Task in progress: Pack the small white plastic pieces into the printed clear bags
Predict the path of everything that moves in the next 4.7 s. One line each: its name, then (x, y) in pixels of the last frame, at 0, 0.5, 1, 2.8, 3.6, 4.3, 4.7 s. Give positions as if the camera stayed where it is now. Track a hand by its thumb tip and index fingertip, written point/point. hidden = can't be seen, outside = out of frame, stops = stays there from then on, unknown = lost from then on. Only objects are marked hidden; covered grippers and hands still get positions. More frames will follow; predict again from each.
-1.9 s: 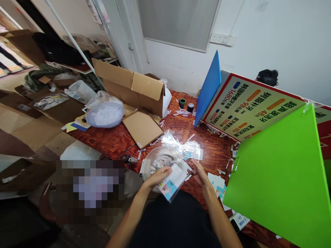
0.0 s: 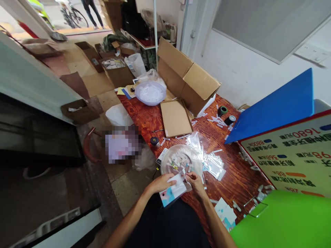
clear bag with white and blue printed card: (173, 189) (169, 180) (173, 179) hidden hidden hidden hidden
left hand: (177, 183)/(174, 184) (167, 172)/(168, 176) (180, 181)/(176, 168) (203, 192)/(205, 184) (182, 185)/(178, 179) (193, 173)/(192, 168) (189, 169)/(186, 168)
right hand: (185, 176)/(185, 177) (184, 166)/(185, 164) (188, 164)/(187, 161) unknown

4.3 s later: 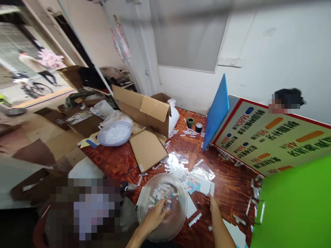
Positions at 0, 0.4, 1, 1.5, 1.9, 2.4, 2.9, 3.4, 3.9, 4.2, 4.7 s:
clear bag with white and blue printed card: (200, 183) (200, 184) (152, 210) (125, 247) (131, 230) (151, 232) (158, 246) (158, 244) outside outside outside
left hand: (168, 210)/(169, 202) (163, 207)/(165, 205) (147, 205)/(152, 204) (123, 233)/(129, 238) (127, 220)/(134, 221) (156, 222)/(161, 211) (170, 229)/(172, 220) (166, 227)/(168, 219) (154, 232)/(159, 224) (146, 240)/(153, 232) outside/(114, 240)

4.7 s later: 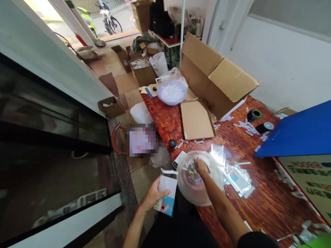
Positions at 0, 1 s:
clear bag with white and blue printed card: (166, 195) (218, 212)
left hand: (170, 190)/(168, 180) (223, 221)/(225, 206)
right hand: (195, 164)/(195, 161) (243, 223)/(227, 215)

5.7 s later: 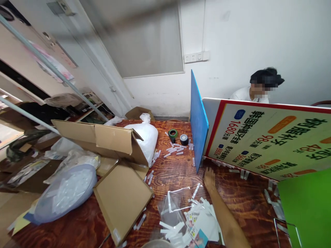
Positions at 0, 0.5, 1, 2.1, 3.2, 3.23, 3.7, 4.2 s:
right hand: (206, 175)/(205, 169) (205, 230)/(200, 225) outside outside outside outside outside outside

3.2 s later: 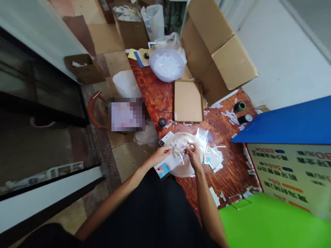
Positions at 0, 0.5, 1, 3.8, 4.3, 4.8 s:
clear bag with white and blue printed card: (167, 163) (189, 173) (202, 189) hidden hidden hidden
left hand: (173, 151)/(172, 155) (200, 162)/(196, 165) (206, 195)/(208, 180) (186, 170)/(180, 167) (185, 164)/(179, 161) (196, 168)/(191, 162)
right hand: (186, 146)/(187, 144) (212, 172)/(212, 172) (227, 195)/(222, 194) unknown

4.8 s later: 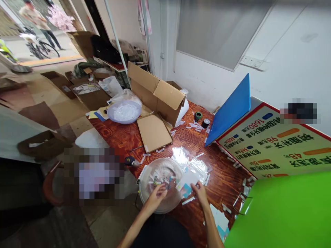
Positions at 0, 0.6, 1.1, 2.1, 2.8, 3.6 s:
clear bag with white and blue printed card: hidden (164, 204) (153, 207) (126, 210) (136, 205) (108, 210)
left hand: (167, 190)/(166, 187) (167, 197)/(166, 198) (156, 199)/(157, 201) (125, 195)/(132, 197) (140, 190)/(143, 194) (107, 198)/(116, 198)

